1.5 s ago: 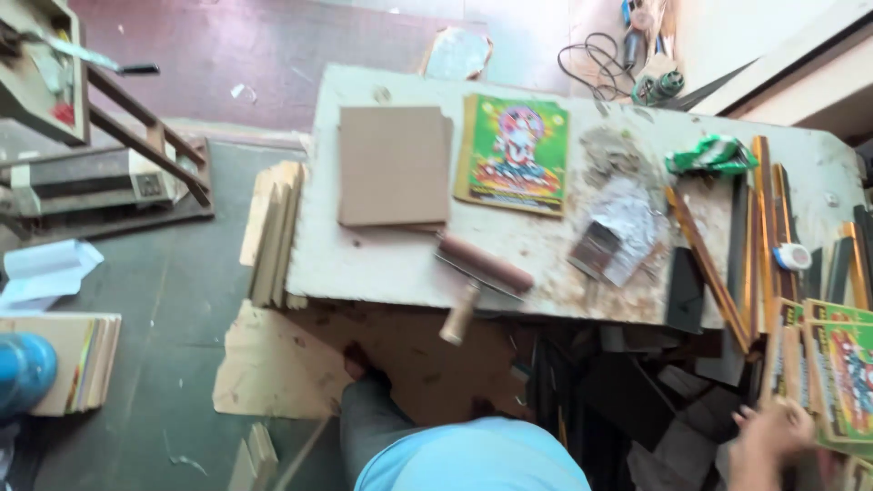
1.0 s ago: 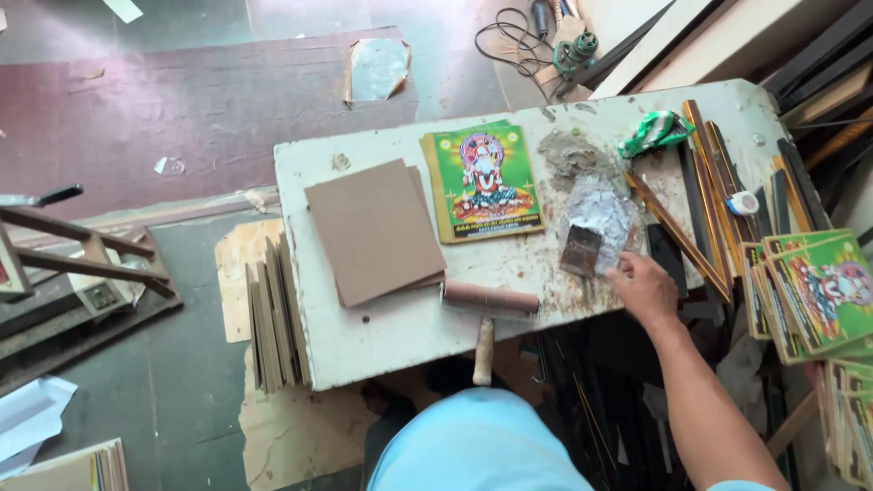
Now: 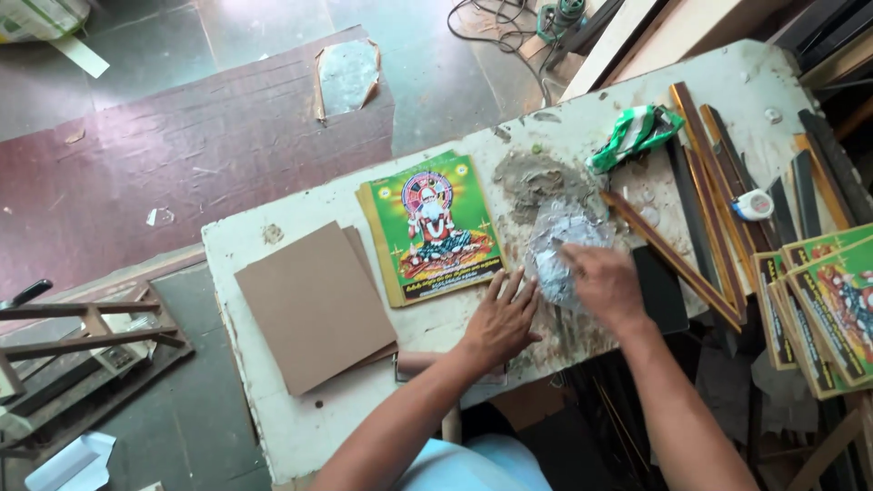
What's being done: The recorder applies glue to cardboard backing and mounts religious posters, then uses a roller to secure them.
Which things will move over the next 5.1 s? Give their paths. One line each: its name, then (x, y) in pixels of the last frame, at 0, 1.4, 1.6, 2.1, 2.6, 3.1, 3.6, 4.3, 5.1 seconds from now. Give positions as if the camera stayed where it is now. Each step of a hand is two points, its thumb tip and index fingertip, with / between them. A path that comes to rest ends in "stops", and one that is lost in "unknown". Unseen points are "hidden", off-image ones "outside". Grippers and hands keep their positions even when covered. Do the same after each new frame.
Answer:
brown cardboard backing sheet: (315, 308) (315, 308) (315, 308) (291, 348) (305, 353) (309, 350) (316, 329) (316, 339) (315, 321)
flat metal glue scraper: (562, 254) (368, 321) (397, 316) (387, 369) (337, 324) (328, 328) (294, 375) (298, 328) (307, 376)
left hand: (540, 342)/(536, 290) (306, 392)/(267, 363) (308, 391)/(274, 363) (228, 417)/(258, 376) (248, 410)/(281, 382) (242, 408)/(278, 374) (255, 404)/(301, 367) (261, 409)/(301, 370) (269, 398)/(314, 366)
right hand: (572, 258)/(570, 245) (361, 337)/(362, 333) (391, 317)/(392, 318) (377, 372)/(372, 369) (305, 345)/(321, 334) (304, 346)/(321, 339) (267, 396)/(270, 380) (289, 361)/(291, 360) (296, 385)/(277, 381)

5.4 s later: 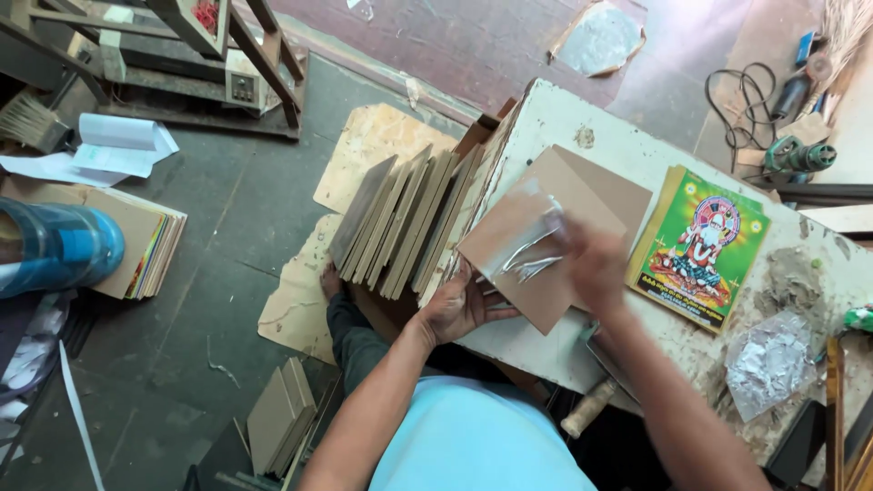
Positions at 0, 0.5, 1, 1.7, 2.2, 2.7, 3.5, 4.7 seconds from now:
brown cardboard backing sheet: (543, 239) (537, 230) (526, 231) (523, 224) (523, 223) (525, 226) (509, 239) (536, 243)
flat metal glue scraper: (559, 226) (506, 283) (498, 315) (539, 287) (550, 252) (559, 266) (595, 285) (463, 281)
right hand: (565, 249)/(560, 249) (539, 288)/(524, 279) (537, 305)/(529, 292) (557, 310)/(540, 291) (556, 269)/(547, 243) (567, 288)/(551, 262) (613, 285)/(602, 272) (493, 288)/(476, 261)

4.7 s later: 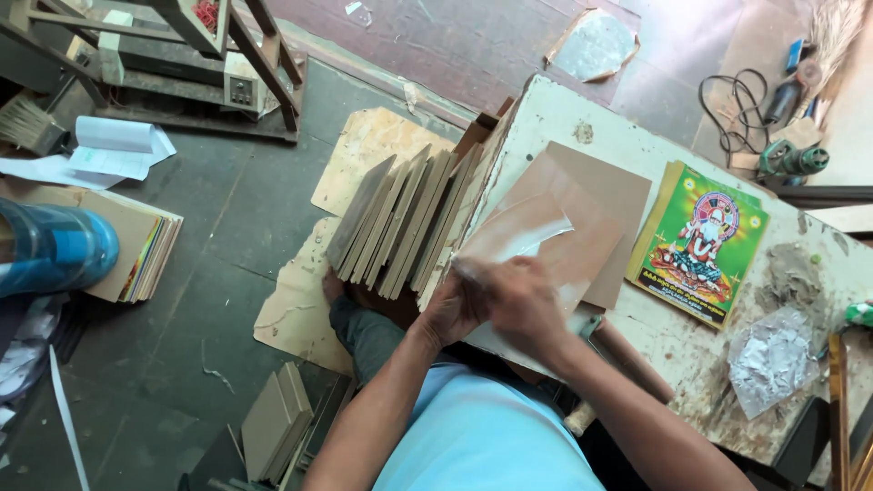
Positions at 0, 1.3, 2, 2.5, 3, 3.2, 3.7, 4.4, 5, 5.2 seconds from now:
flat metal glue scraper: (471, 273) (572, 232) (558, 301) (596, 237) (586, 298) (557, 266) (578, 360) (587, 186) (579, 211) (491, 275)
left hand: (455, 257)/(501, 257) (464, 257)/(512, 258) (462, 253)/(505, 252) (471, 255)/(509, 249) (478, 258)/(510, 251) (475, 257)/(507, 254) (473, 260)/(511, 261) (466, 259)/(515, 257) (469, 260)/(519, 264) (466, 258)/(512, 270)
right hand: (500, 280)/(483, 253) (571, 248)/(565, 234) (564, 302)/(555, 292) (600, 261)/(593, 241) (585, 312)/(575, 293) (573, 301)/(570, 274) (573, 366)/(569, 346) (584, 189)/(586, 186) (583, 225)/(590, 221) (526, 287)/(512, 264)

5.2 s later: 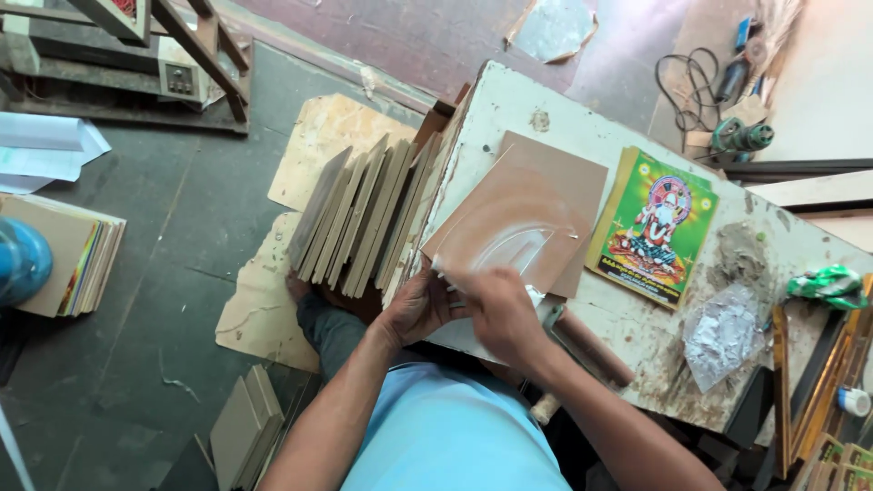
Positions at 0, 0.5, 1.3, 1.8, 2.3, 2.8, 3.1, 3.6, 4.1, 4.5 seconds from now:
brown cardboard backing sheet: (509, 232) (513, 235) (501, 239) (495, 243) (501, 245) (499, 244) (499, 240) (499, 241) (497, 241) (506, 244)
flat metal glue scraper: (449, 274) (459, 291) (557, 229) (518, 264) (575, 218) (553, 229) (559, 213) (575, 226) (559, 237) (494, 334)
left hand: (423, 258)/(470, 268) (430, 258)/(474, 258) (429, 259)/(471, 259) (428, 262)/(465, 258) (425, 261)/(467, 265) (423, 262)/(469, 265) (424, 262)/(471, 265) (429, 260)/(471, 263) (431, 266)/(470, 265) (444, 266)/(473, 261)
right hand: (483, 285)/(469, 263) (503, 291)/(482, 270) (563, 241)/(563, 230) (539, 298)/(531, 266) (580, 216)/(578, 210) (553, 249)/(549, 236) (563, 228)/(565, 209) (581, 227)/(577, 213) (569, 259)/(559, 241) (522, 348)/(508, 322)

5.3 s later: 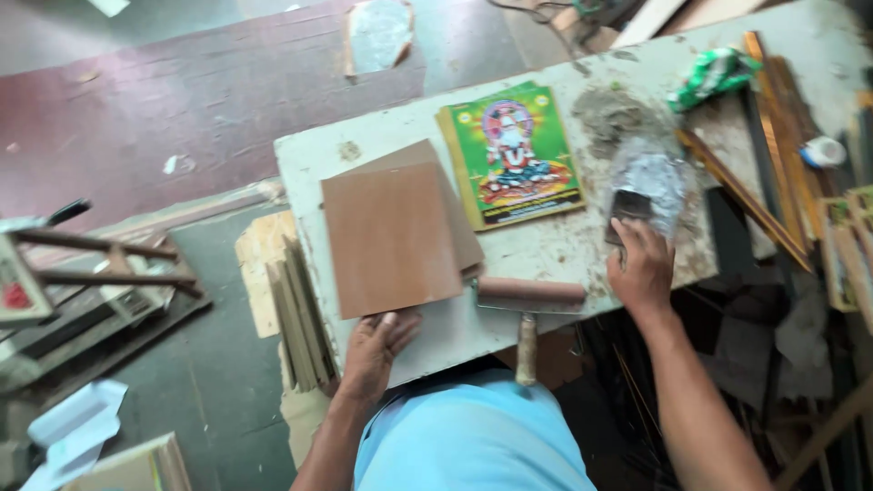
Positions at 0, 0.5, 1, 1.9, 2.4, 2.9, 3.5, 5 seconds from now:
brown cardboard backing sheet: (391, 240) (389, 248) (375, 259) (376, 249) (376, 249) (376, 249) (376, 249) hidden
flat metal glue scraper: (629, 215) (614, 232) stops
green religious poster: (516, 155) (516, 155) (516, 155) (504, 165) (512, 155) (381, 197) (358, 239) (360, 244)
left hand: (383, 313)/(388, 300) (344, 312)/(334, 311) (360, 339)/(328, 313) (355, 331)/(320, 305) (316, 322)/(302, 309) (338, 284)/(336, 271) (321, 301)/(317, 300) (318, 304)/(313, 306)
right hand: (614, 248)/(612, 220) (460, 263)/(461, 257) (436, 319)/(446, 268) (543, 203)/(572, 183) (569, 193)/(580, 196) (474, 237)/(480, 236) (432, 274)/(440, 269) (429, 280)/(442, 277)

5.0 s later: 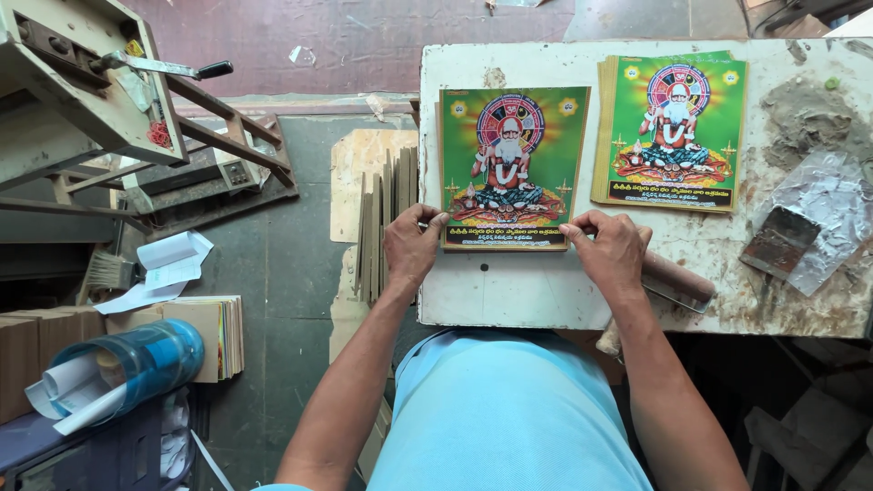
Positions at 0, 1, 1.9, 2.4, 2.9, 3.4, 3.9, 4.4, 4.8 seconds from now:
green religious poster: (511, 169) (506, 172) (513, 161) (513, 146) (513, 138) (518, 154) (519, 167) (512, 175) (513, 173)
left hand: (447, 217)/(439, 219) (448, 225)/(435, 226) (451, 161)/(439, 164) (457, 118)/(444, 124) (453, 115)/(445, 121) (455, 118)/(445, 123) (452, 251)/(445, 251) (448, 243)/(442, 248) (447, 241)/(441, 248)
right hand: (561, 229)/(573, 230) (559, 230)/(573, 231) (571, 147)/(580, 145) (568, 118)/(577, 122) (571, 111)/(579, 115) (579, 112)/(583, 118) (575, 242)/(586, 239) (570, 238)/(573, 250) (568, 238)/(574, 252)

